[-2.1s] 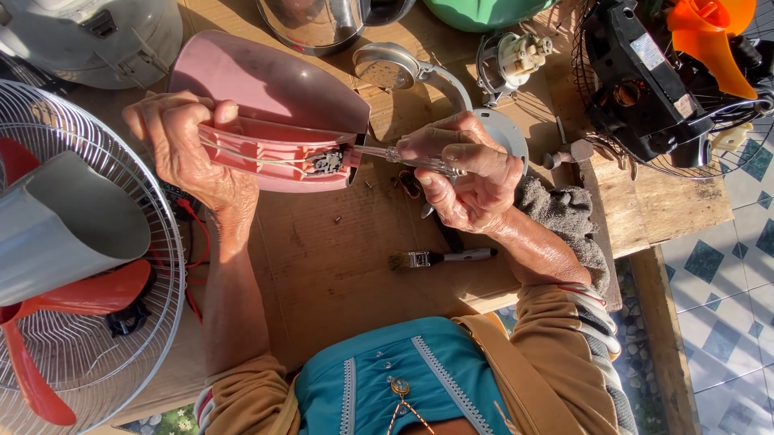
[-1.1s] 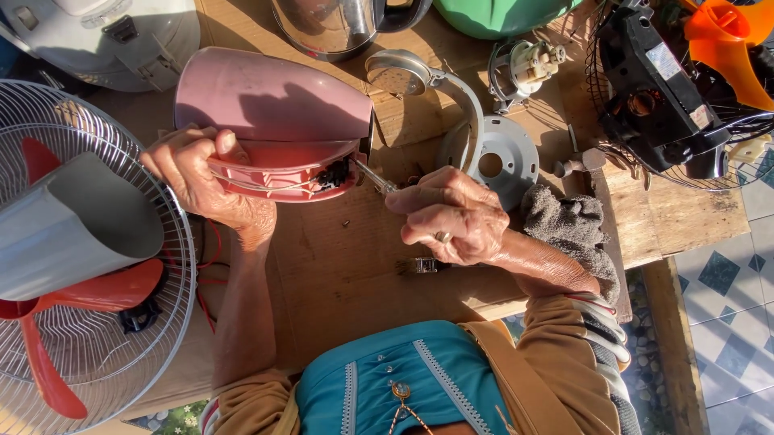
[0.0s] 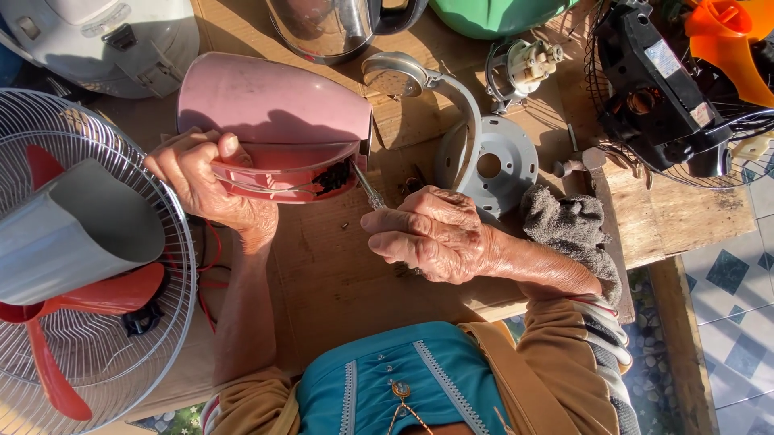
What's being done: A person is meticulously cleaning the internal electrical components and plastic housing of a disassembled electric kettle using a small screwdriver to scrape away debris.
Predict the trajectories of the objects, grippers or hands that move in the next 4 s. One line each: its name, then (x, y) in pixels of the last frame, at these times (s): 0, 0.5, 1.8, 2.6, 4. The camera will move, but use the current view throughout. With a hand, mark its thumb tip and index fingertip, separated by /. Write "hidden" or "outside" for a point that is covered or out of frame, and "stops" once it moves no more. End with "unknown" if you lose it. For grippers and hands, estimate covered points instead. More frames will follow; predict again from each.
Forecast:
pink electric kettle body: (276, 121) (291, 122) (302, 111) stops
clear-handled tester screwdriver: (377, 203) (422, 154) (409, 147) (399, 172) (417, 163)
left hand: (218, 140)/(226, 158) (235, 118)/(241, 141) (246, 100)/(260, 105) (247, 91)/(249, 117) (246, 99)/(258, 112)
right hand: (397, 242)/(378, 237) (436, 163)/(440, 139) (418, 151)/(399, 133) (397, 201)/(424, 188) (438, 183)/(426, 170)

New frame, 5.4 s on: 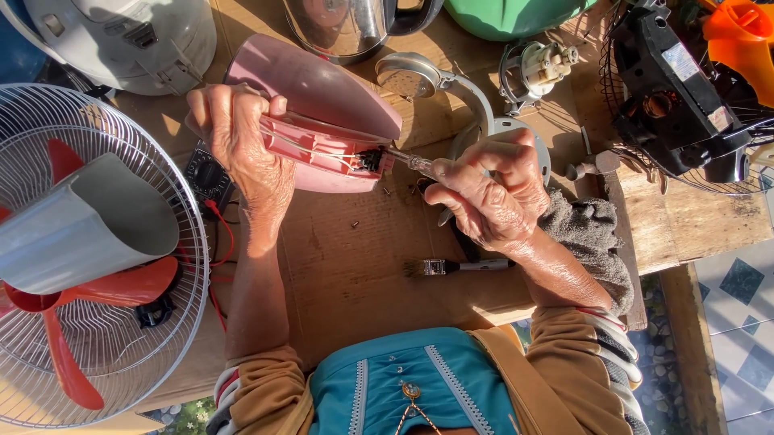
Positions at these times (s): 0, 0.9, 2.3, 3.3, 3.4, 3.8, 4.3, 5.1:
clear-handled tester screwdriver: (423, 166) (445, 141) (425, 171) (444, 131) (445, 131) (440, 138) (407, 136) (399, 164)
left hand: (262, 101)/(272, 121) (260, 92)/(265, 125) (263, 90)/(252, 116) (248, 86)/(250, 108) (249, 85)/(251, 106) (262, 79)/(254, 110) (263, 80)/(264, 108) (255, 94)/(268, 108)
right hand: (430, 189)/(442, 161) (472, 137)/(496, 101) (448, 199)/(432, 171) (473, 131)/(479, 106) (476, 131)/(482, 106) (459, 143)/(464, 116) (416, 142)/(386, 125) (400, 169)/(383, 151)

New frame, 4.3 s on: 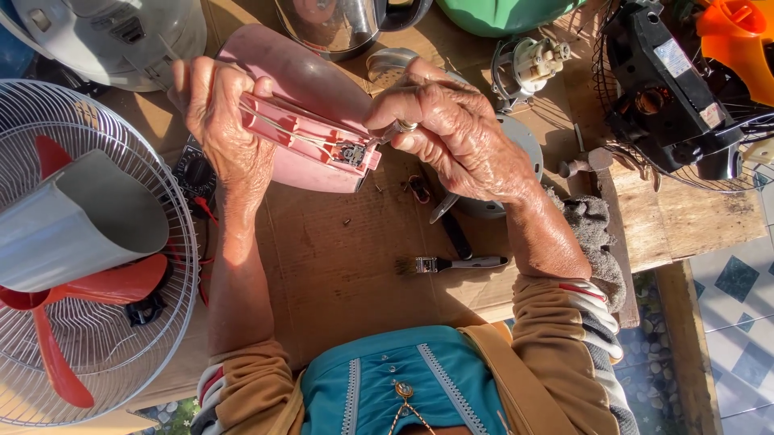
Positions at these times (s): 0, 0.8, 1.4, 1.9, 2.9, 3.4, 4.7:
pink electric kettle body: (300, 109) (302, 108) (304, 110) (303, 110) (302, 112) (303, 109) (274, 128)
clear-handled tester screwdriver: (392, 132) (386, 160) (397, 152) (429, 151) (412, 166) (400, 177) (422, 159)
left hand: (250, 75)/(252, 104) (242, 90)/(255, 103) (250, 85)/(249, 119) (246, 88)/(245, 116) (247, 89)/(247, 122) (246, 93)/(246, 122) (229, 150)/(224, 175)
right hand: (401, 138)/(371, 121) (386, 166)/(370, 147) (400, 165)/(398, 141) (453, 159)/(445, 126) (419, 188)/(441, 159) (435, 217)/(406, 209) (429, 160)/(443, 148)

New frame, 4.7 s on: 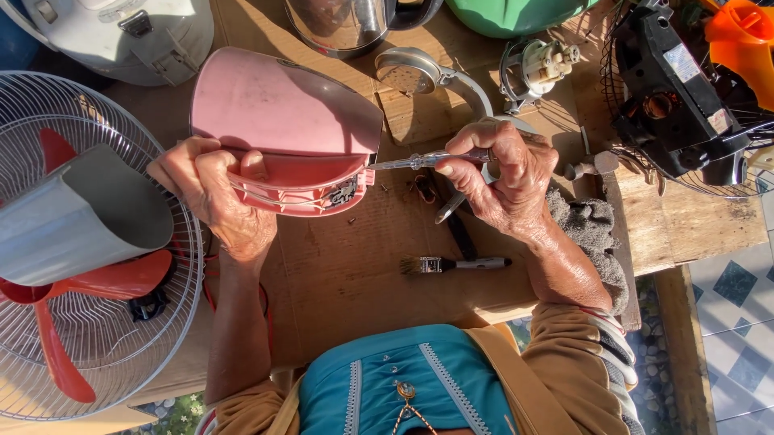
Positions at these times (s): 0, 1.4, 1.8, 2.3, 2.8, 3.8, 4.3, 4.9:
pink electric kettle body: (285, 126) (298, 115) (307, 108) (309, 110) (306, 117) (282, 139) stops
clear-handled tester screwdriver: (433, 160) (442, 154) (464, 125) (376, 175) (376, 173) (453, 167) (429, 177) (417, 187)
left hand: (241, 148)/(234, 172) (277, 136)/(284, 140) (275, 132)/(292, 134) (285, 134)/(302, 142) (345, 188)/(324, 146) (332, 222)/(300, 194) (338, 227)/(306, 193) (350, 224)/(317, 196)
right hand: (440, 161)/(455, 149) (440, 156)/(451, 142) (478, 151)/(490, 136) (371, 190)/(380, 127) (369, 194)/(380, 145) (472, 175)/(484, 168) (443, 187)/(449, 183) (440, 203)/(444, 189)

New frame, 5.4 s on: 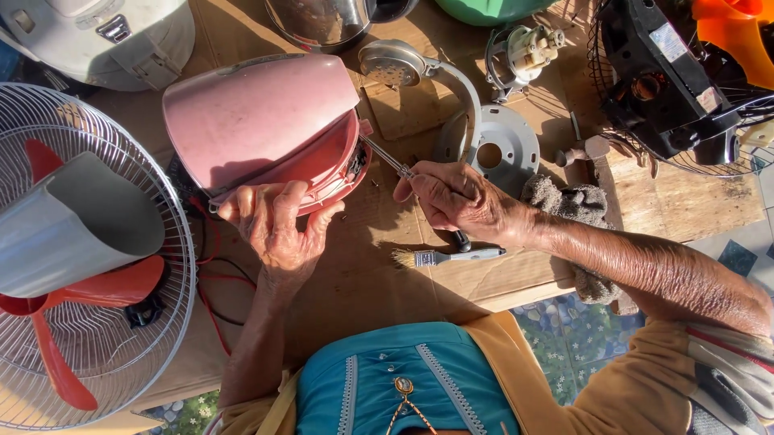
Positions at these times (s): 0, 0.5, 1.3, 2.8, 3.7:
clear-handled tester screwdriver: (406, 174) (420, 156) (416, 162) (412, 161) (392, 171)
left hand: (341, 214)/(309, 190) (332, 212)/(298, 187) (328, 210)/(290, 188) (334, 211)/(300, 187) (338, 208)/(304, 187)
right hand: (414, 178)/(410, 205) (433, 170)/(433, 152) (422, 181)/(427, 169) (415, 177)/(422, 164) (420, 175)/(406, 188)

